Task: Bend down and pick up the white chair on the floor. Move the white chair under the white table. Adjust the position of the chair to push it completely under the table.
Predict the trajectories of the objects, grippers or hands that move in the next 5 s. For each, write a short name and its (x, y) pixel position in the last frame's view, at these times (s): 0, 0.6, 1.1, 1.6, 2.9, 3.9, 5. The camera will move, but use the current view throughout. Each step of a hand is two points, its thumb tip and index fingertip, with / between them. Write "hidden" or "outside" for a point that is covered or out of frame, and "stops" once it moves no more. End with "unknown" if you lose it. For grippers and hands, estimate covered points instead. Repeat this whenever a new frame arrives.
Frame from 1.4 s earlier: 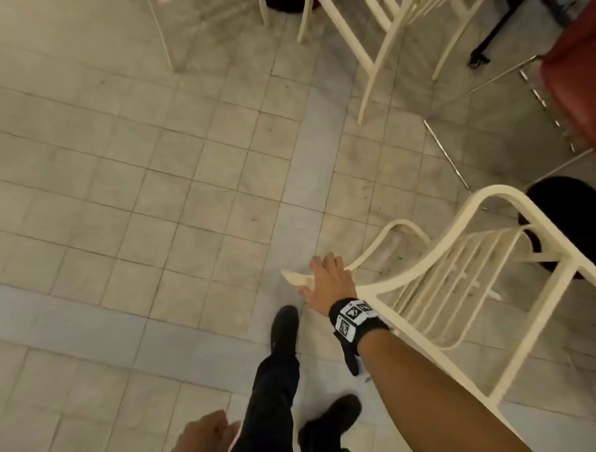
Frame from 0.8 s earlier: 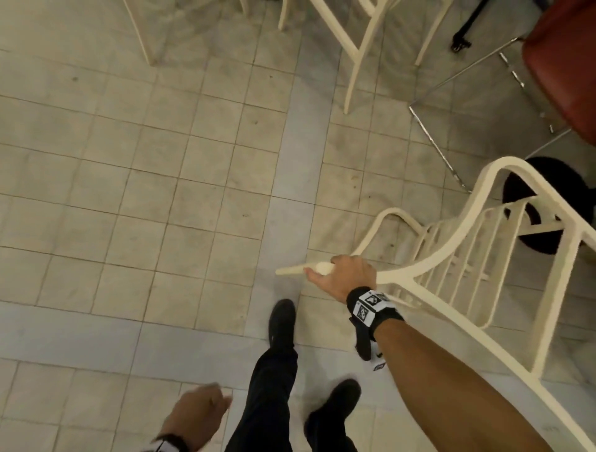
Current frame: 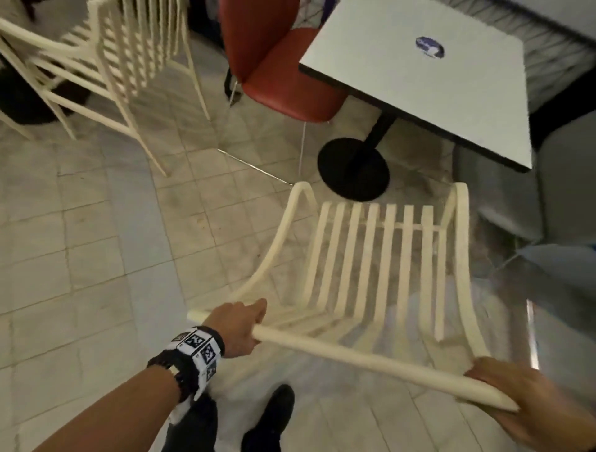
white slatted chair: (359, 284) (402, 299) (411, 308) (407, 284) (398, 155) stops
left hand: (262, 338)/(260, 321) (328, 310)/(325, 295) (310, 285)/(285, 279) (281, 259)/(276, 267) (348, 179)/(337, 171) (360, 167)/(340, 157) (360, 169)/(340, 159)
right hand: (466, 395)/(461, 383) (457, 426)/(451, 405) (499, 435)/outside (483, 397)/(475, 403) (447, 221)/(449, 224) (441, 207)/(447, 208) (440, 206)/(449, 205)

